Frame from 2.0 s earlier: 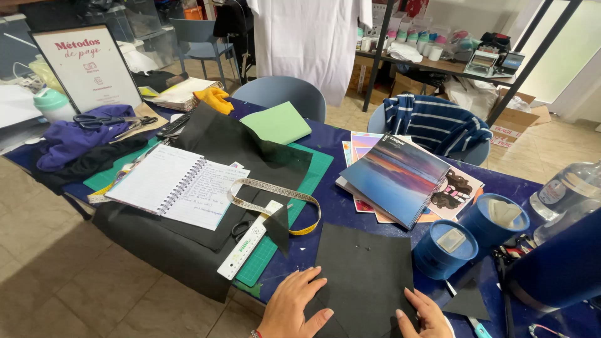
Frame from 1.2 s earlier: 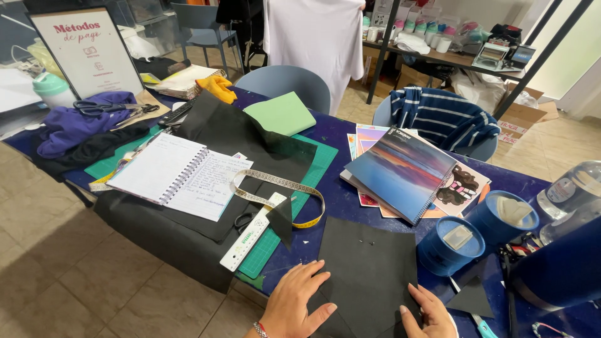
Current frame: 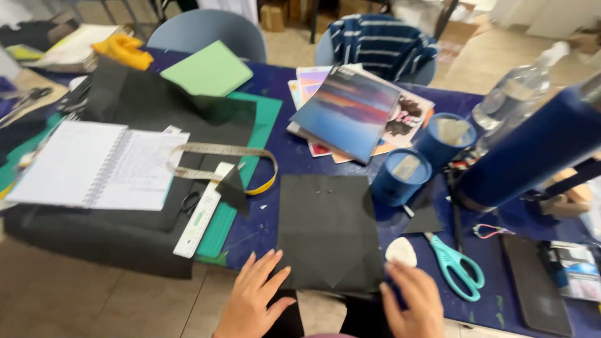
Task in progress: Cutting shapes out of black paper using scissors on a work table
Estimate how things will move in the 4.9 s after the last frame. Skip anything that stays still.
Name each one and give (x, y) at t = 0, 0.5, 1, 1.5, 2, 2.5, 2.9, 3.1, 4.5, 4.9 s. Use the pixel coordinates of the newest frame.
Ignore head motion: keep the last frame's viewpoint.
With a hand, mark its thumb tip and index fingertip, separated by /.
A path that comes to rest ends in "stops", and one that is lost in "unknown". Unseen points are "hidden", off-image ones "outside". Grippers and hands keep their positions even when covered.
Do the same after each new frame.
black paper sheet: (329, 231) (329, 231) (333, 239) (333, 261) (333, 259) (325, 257) (323, 260) (323, 261) (337, 266) (346, 276)
teal-handled scissors: (446, 256) (446, 256) (446, 256) (469, 282) (477, 294) (428, 288) (429, 287) (434, 292) (418, 320) (435, 316)
left hand: (293, 296)/(288, 270) (279, 279)/(289, 272) (282, 288)/(293, 285) (287, 311)/(320, 298) (284, 307)/(318, 294) (281, 327)/(295, 321) (308, 309)/(318, 293) (307, 303)/(318, 287) (310, 303)/(323, 300) (327, 328)/outside
right hand: (385, 284)/(389, 266) (366, 305)/(374, 281) (457, 286)/(456, 269) (481, 292)/(466, 268) (494, 303)/(487, 296) (490, 300)/(480, 283) (482, 294)/(475, 264) (475, 289)/(483, 272) (380, 327)/(392, 325) (383, 323)/(404, 335)

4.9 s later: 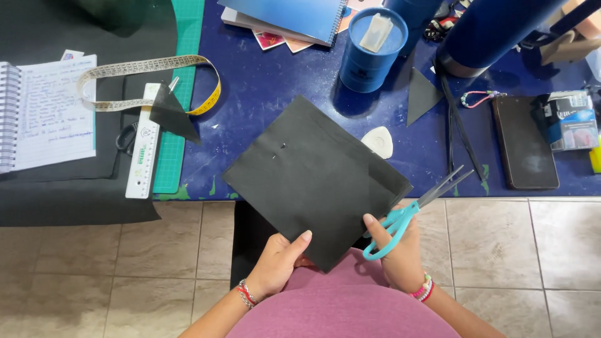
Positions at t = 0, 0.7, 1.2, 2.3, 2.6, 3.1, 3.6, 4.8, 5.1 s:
black paper sheet: (316, 181) (317, 186) (319, 183) (314, 187) (314, 189) (318, 190) (319, 196) (322, 197) (323, 199)
teal-handled scissors: (408, 212) (409, 211) (408, 209) (416, 207) (427, 271) (398, 264) stops
left hand: (311, 234)/(328, 246) (277, 208)/(290, 197) (280, 210)/(294, 203) (306, 224)/(310, 207) (309, 224)/(315, 207) (318, 228)/(329, 216) (318, 234)/(328, 219) (322, 237)/(331, 222) (324, 237)/(334, 224)
right hand: (367, 217)/(390, 224) (370, 217)/(387, 221) (367, 216)/(391, 230) (379, 214)/(396, 207) (422, 290)/(403, 259) (397, 277)/(377, 277) (390, 278)/(372, 281) (388, 273)/(378, 284) (387, 272)/(382, 286)

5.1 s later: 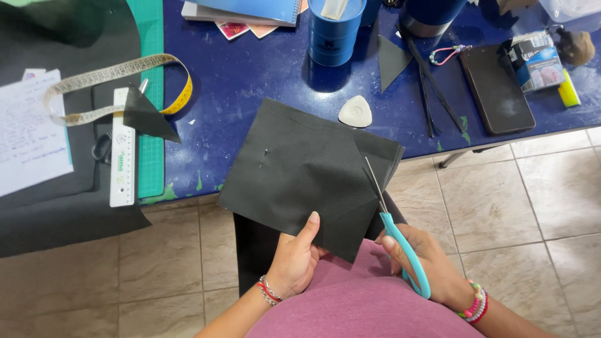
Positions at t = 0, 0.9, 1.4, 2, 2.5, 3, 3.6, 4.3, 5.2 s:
teal-handled scissors: (390, 225) (388, 224) (381, 214) (380, 214) (380, 214) (378, 208) (375, 203) (375, 203) (373, 198)
left hand: (316, 215)/(325, 201) (314, 215)/(329, 212) (313, 220)/(321, 205) (312, 221)/(318, 206) (312, 220)/(315, 202) (313, 223)/(317, 207) (309, 222)/(310, 204) stops
right hand: (383, 238)/(381, 254) (380, 239)/(392, 261) (369, 226)/(378, 246) (368, 225)/(382, 247) (368, 227)/(382, 248) (362, 226)/(374, 238) (364, 222)/(372, 234) (363, 219)/(372, 233) (364, 217)/(373, 227)

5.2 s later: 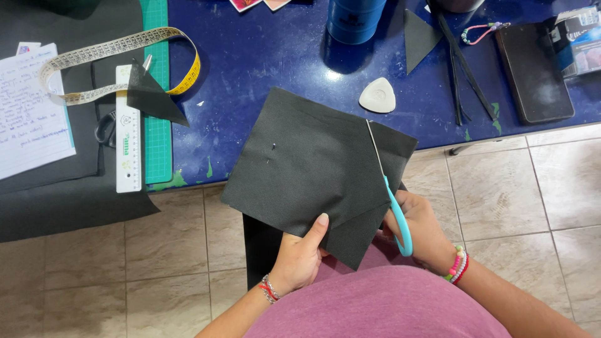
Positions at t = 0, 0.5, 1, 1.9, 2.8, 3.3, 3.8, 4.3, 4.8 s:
black paper sheet: (317, 176) (318, 177) (314, 178) (284, 161) (302, 162) (277, 169) (266, 170) (263, 168) (270, 171)
teal-handled scissors: (391, 191) (388, 183) (385, 175) (400, 140) (340, 95) (267, 81) (381, 137) (383, 201) (359, 186)
black triangular paper offcut: hidden hidden (396, 158) (395, 104) stops
left hand: (323, 217)/(325, 199) (322, 219)/(324, 202) (322, 219)/(330, 207) (302, 195)/(306, 179) (261, 189)/(276, 182) (273, 201)/(267, 183) (267, 209)/(257, 190) (264, 211)/(257, 192) (268, 218)/(266, 209)
right hand: (380, 210)/(389, 221) (381, 202)/(384, 211) (377, 188)/(387, 206) (379, 163)/(379, 159) (341, 124)/(333, 99) (287, 101)/(273, 80) (388, 167)/(355, 157) (381, 220)/(363, 210) (357, 208)/(340, 192)

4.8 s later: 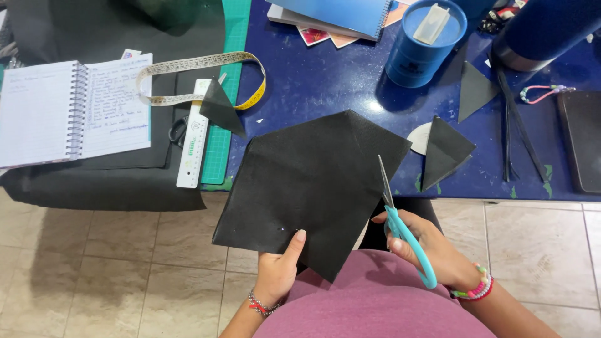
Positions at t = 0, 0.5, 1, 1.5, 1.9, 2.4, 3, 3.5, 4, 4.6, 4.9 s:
left hand: (301, 233)/(300, 224) (303, 233)/(307, 238) (301, 234)/(298, 221) (302, 235)/(300, 222) (302, 234)/(301, 225) (300, 234)/(297, 221) (300, 232)/(297, 220) (302, 234)/(298, 219) (302, 234)/(303, 244) (302, 232)/(298, 219) (302, 232)/(297, 218)
right hand: (390, 241)/(374, 222) (391, 237)/(375, 223) (390, 240)/(375, 223) (391, 237)/(375, 222) (391, 240)/(376, 223) (389, 238)/(380, 228) (391, 244)/(375, 225) (391, 239)/(376, 225) (389, 237)/(381, 227) (387, 236)/(383, 231) (387, 237)/(382, 233)

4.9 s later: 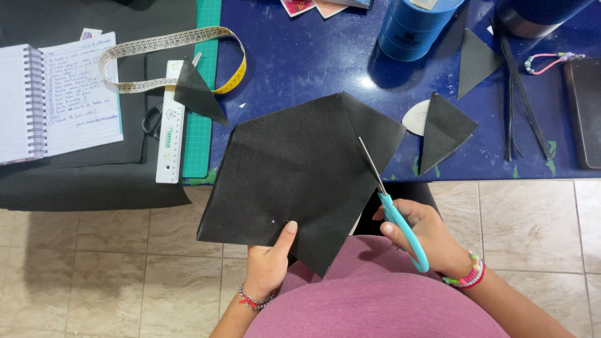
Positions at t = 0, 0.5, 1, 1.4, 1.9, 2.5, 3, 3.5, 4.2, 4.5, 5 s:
teal-handled scissors: (390, 206) (386, 203) (388, 202) (389, 203) (387, 198) (390, 198) (385, 190) (388, 190) (382, 185) stops
left hand: (292, 225)/(287, 209) (270, 240)/(294, 260) (353, 168)/(334, 116) (347, 160)/(326, 114) stops
right hand: (381, 226)/(376, 221) (376, 217)/(374, 226) (378, 215)/(376, 226) (377, 217)/(376, 223) (374, 211)/(380, 225) (377, 214)/(388, 229) (373, 204)/(384, 223) (374, 204)/(391, 223) (370, 200)/(388, 226) stops

